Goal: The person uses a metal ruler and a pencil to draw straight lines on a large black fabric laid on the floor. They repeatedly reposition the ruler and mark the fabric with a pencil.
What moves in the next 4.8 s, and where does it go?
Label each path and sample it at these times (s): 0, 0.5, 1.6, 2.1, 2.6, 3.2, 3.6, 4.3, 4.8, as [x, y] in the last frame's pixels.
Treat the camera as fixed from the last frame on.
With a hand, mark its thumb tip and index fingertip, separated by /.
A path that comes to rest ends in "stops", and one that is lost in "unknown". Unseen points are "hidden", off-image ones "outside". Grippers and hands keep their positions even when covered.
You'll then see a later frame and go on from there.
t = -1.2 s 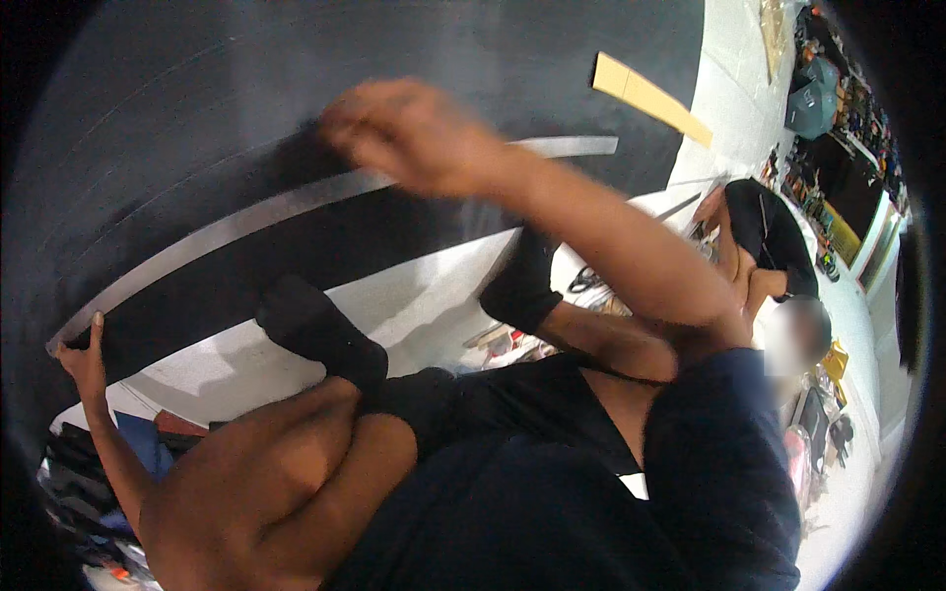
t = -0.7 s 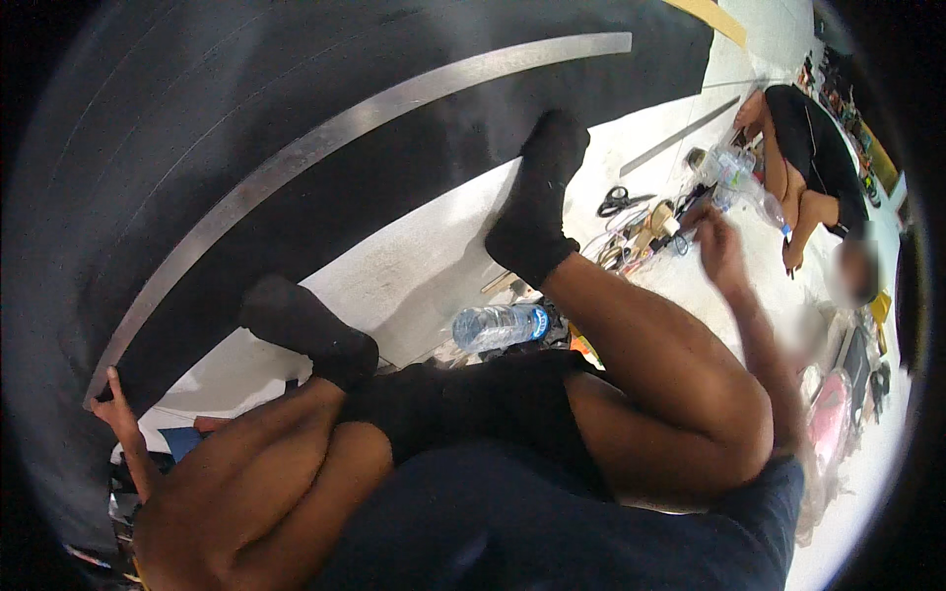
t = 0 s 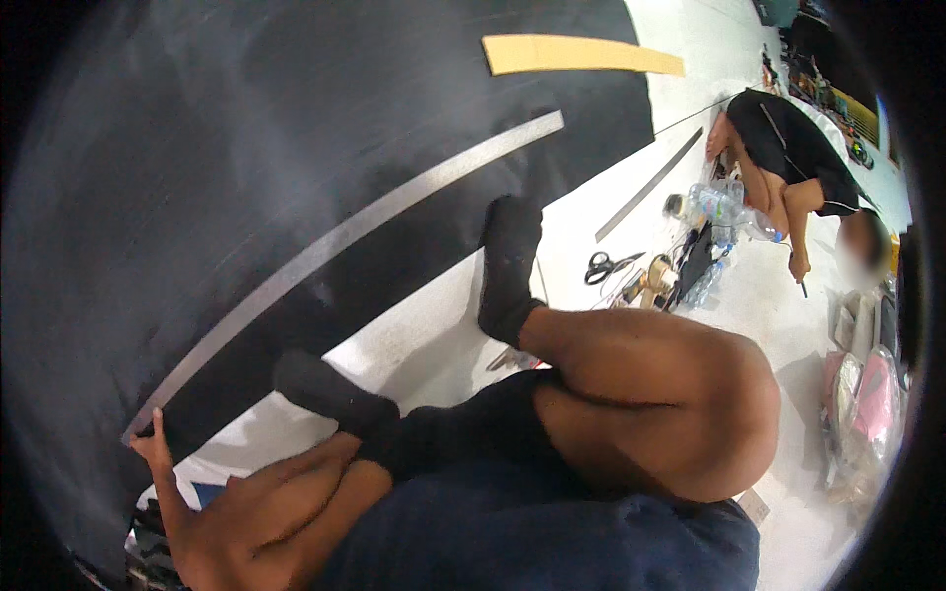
long metal ruler: [333, 244] [333, 244] [459, 162] [472, 156] [464, 160] [467, 160] [463, 160] [407, 193] [418, 186]
left hand: [154, 410]/[134, 418] [154, 409]/[132, 420] [226, 348]/[191, 352] [216, 343]/[177, 364] [220, 349]/[182, 367] [219, 348]/[182, 363] [221, 345]/[183, 360] [236, 332]/[192, 355] [235, 336]/[183, 360]
right hand: [651, 375]/[650, 363] [606, 279]/[607, 264] [618, 100]/[633, 95] [620, 99]/[635, 93] [620, 99]/[635, 92] [619, 99]/[634, 93] [620, 98]/[635, 92] [623, 94]/[635, 89] [612, 102]/[593, 104]

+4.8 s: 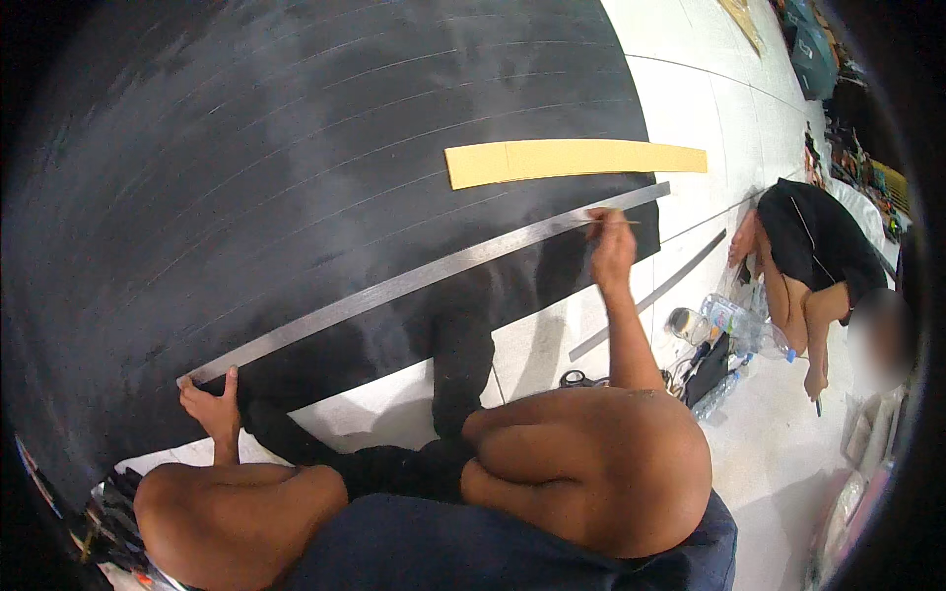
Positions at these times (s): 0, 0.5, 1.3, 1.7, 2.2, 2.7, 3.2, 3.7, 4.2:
long metal ruler: [421, 276] [426, 276] [433, 273] [433, 271] [433, 273] [385, 306] [283, 368] [254, 360] [258, 358]
pencil: [618, 222] [561, 230] [673, 193] [672, 194] [629, 224] [570, 262] hidden hidden hidden
left hand: [231, 369]/[185, 373] [231, 369]/[184, 375] [227, 369]/[181, 374] [228, 370]/[182, 375] [230, 368]/[185, 374] [233, 378]/[190, 387] [199, 404]/[177, 411] [187, 394]/[160, 404] [188, 397]/[158, 407]
right hand: [614, 214]/[598, 214] [544, 231]/[543, 226] [658, 188]/[657, 190] [660, 188]/[659, 189] [497, 261]/[493, 250] [559, 259]/[558, 241] [537, 280]/[534, 266] [556, 225]/[556, 213] [530, 148]/[540, 109]

